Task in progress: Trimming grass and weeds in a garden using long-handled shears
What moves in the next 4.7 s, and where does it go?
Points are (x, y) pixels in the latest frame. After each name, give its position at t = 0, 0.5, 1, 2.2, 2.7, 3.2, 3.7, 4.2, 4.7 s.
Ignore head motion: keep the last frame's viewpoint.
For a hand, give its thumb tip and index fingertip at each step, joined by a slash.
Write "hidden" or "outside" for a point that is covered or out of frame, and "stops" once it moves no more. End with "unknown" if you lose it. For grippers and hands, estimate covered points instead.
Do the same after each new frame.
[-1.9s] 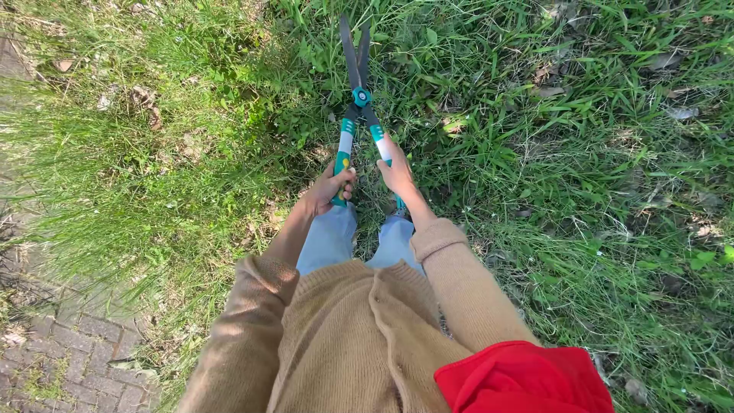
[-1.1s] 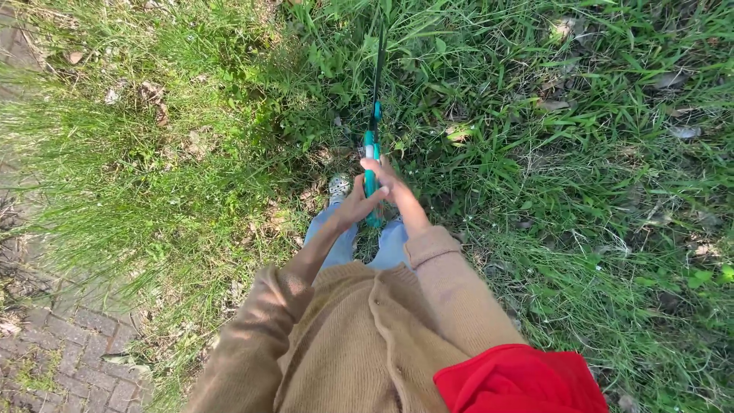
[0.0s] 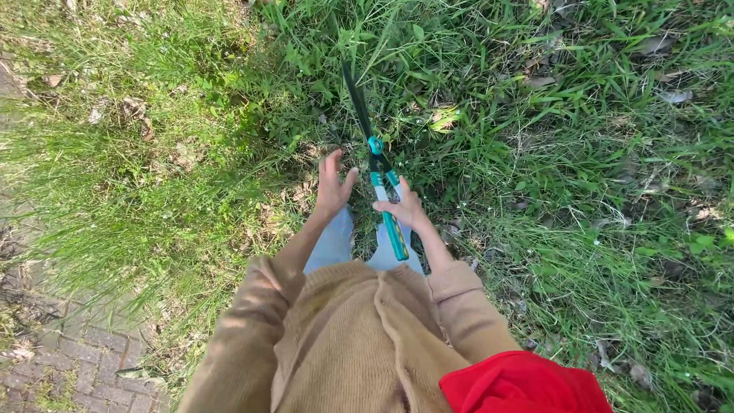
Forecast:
teal-handled garden shears: (375, 147) (378, 176) (382, 184) (369, 195) (367, 171) (356, 139) (362, 109) (300, 112) (279, 108)
left hand: (357, 167)/(339, 149) (331, 133)/(347, 119) (333, 145)/(330, 145) (332, 162)/(323, 137) (375, 212)/(364, 220) (382, 213)/(372, 201) (345, 199)/(344, 184) (312, 174)/(307, 164) (311, 170)/(304, 163)
right hand: (371, 204)/(402, 176) (384, 232)/(416, 192) (386, 244)/(413, 206) (381, 244)/(402, 212) (377, 219)/(390, 197) (365, 182)/(380, 168) (397, 165)/(400, 136) (344, 169)/(352, 156) (334, 163)/(337, 154)

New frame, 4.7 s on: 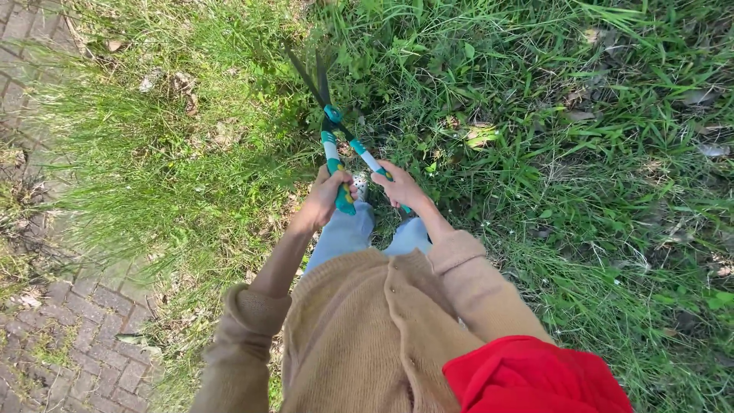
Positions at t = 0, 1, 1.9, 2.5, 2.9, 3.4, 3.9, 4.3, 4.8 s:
teal-handled garden shears: (333, 115) (321, 133) (319, 116) (322, 126) (342, 136) (330, 141) (325, 147) (334, 160) (342, 171)
left hand: (352, 178)/(347, 170) (346, 173)/(341, 174) (327, 152)/(326, 153) (340, 167)/(337, 166) (336, 180)/(337, 180) (328, 174)/(331, 176) (339, 175)/(342, 178) (370, 197)/(366, 195) (385, 206)/(372, 205)
right hand: (374, 175)/(376, 166) (351, 185)/(359, 174) (355, 158)/(364, 150) (349, 156)/(361, 152) (380, 179)/(384, 164) (368, 177)/(373, 164) (324, 156)/(361, 157) (334, 196)/(372, 176) (342, 206)/(376, 196)

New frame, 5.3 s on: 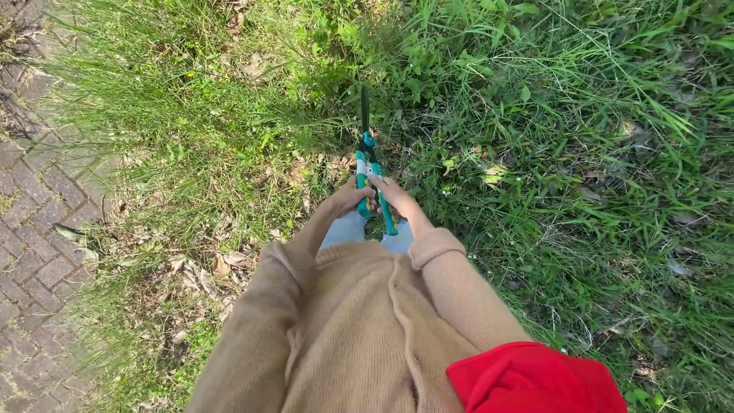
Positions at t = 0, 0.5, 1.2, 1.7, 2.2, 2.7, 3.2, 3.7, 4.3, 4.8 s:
teal-handled garden shears: (367, 141) (400, 129) (442, 108) (472, 70) (483, 47) (474, 58) (448, 71) (465, 60) (484, 43) (480, 54)
left hand: (378, 193)/(368, 184) (398, 196)/(390, 178) (419, 157)/(416, 146) (444, 101)/(435, 95) (458, 97)/(447, 85) (439, 114)/(431, 95) (410, 111)/(403, 95) (427, 94)/(420, 83) (446, 92)/(440, 76) (451, 95)/(429, 83)
right hand: (361, 173)/(378, 180) (378, 165)/(392, 171) (434, 156)/(446, 147) (467, 118)/(478, 109) (469, 56)/(481, 93) (453, 72)/(463, 106) (444, 133)/(455, 111) (451, 117)/(464, 103) (462, 49)/(479, 89) (451, 63)/(451, 97)

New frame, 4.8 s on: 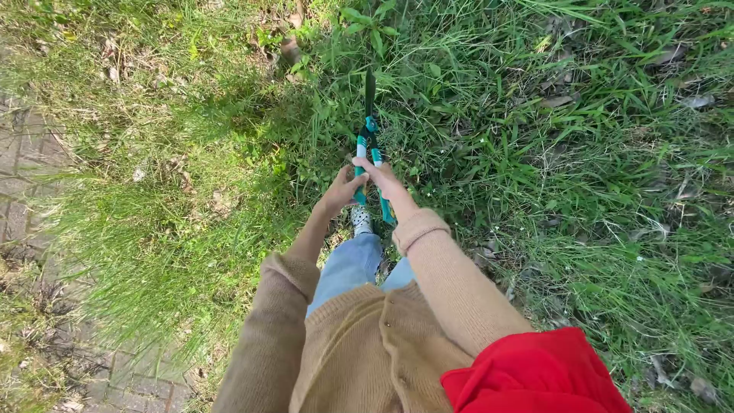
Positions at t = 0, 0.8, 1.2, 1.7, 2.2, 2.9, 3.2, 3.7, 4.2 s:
teal-handled garden shears: (370, 126) (353, 156) (375, 137) (414, 121) (403, 174) (323, 161) (318, 151) (322, 146) (338, 146)
left hand: (370, 174)/(349, 168) (373, 204)/(360, 207) (385, 227)/(369, 202) (381, 227)/(380, 186) (346, 247)/(358, 216) (322, 217)/(319, 202) (320, 204)/(314, 190) (338, 193)/(327, 185) (353, 199)/(341, 195)
right hand: (349, 160)/(373, 169) (349, 194)/(364, 195) (359, 203)/(394, 180) (399, 193)/(421, 169) (430, 223)/(434, 205) (359, 192)/(362, 178) (351, 180)/(357, 167) (309, 174)/(349, 165) (321, 181)/(358, 181)

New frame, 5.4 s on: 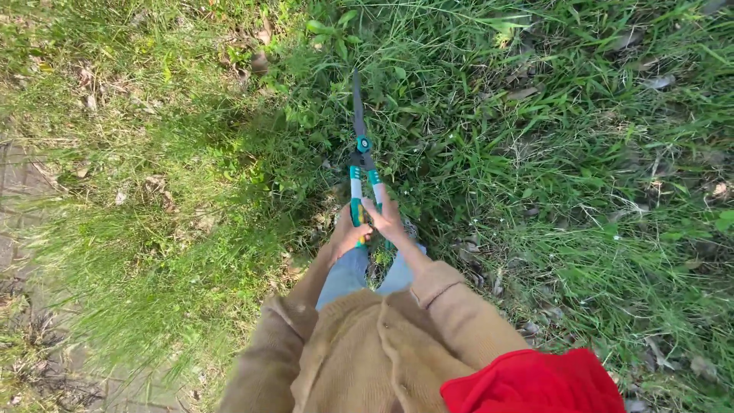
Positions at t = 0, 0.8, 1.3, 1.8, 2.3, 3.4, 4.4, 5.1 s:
teal-handled garden shears: (364, 146) (381, 176) (387, 161) (393, 149) (391, 153) (376, 124) (388, 123) (366, 211)
left hand: (374, 229)/(362, 208) (365, 209)/(364, 204) (375, 188)/(370, 188) (386, 184)/(375, 174) (388, 199)/(377, 181) (354, 177)/(351, 168) (385, 182)/(375, 171) (341, 261)/(338, 248)
right hand: (362, 203)/(377, 179) (393, 219)/(397, 202) (394, 204)/(400, 191) (389, 183)/(400, 180) (375, 180)/(395, 177) (393, 175)/(396, 154) (365, 154)/(396, 159) (357, 257)/(373, 238)

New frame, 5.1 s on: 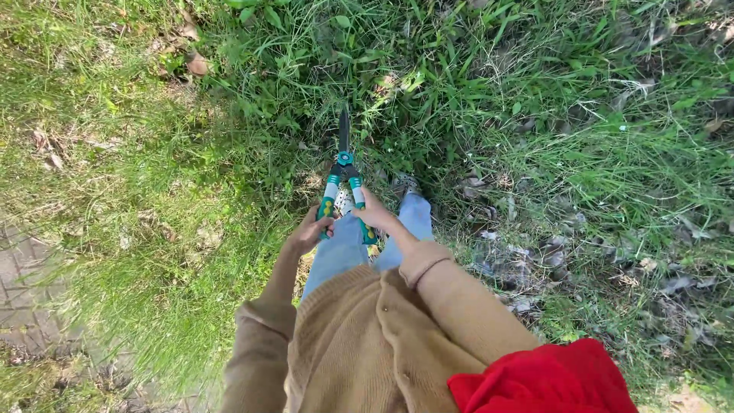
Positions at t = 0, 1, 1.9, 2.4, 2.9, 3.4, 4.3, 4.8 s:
teal-handled garden shears: (344, 161) (362, 179) (379, 158) (412, 133) (438, 95) (442, 100) (420, 69) (383, 21)
left hand: (335, 218)/(329, 207) (343, 231)/(341, 223) (363, 209)/(359, 199) (404, 186)/(397, 180) (455, 160)/(439, 150) (469, 156)/(459, 151) (416, 134)/(403, 122) (380, 84)/(372, 77)
right hand: (349, 210)/(362, 185) (358, 227)/(373, 206) (377, 207)/(390, 187) (417, 183)/(426, 159) (464, 148)/(461, 123) (475, 140)/(470, 120) (460, 114)/(453, 89) (412, 77)/(412, 50)

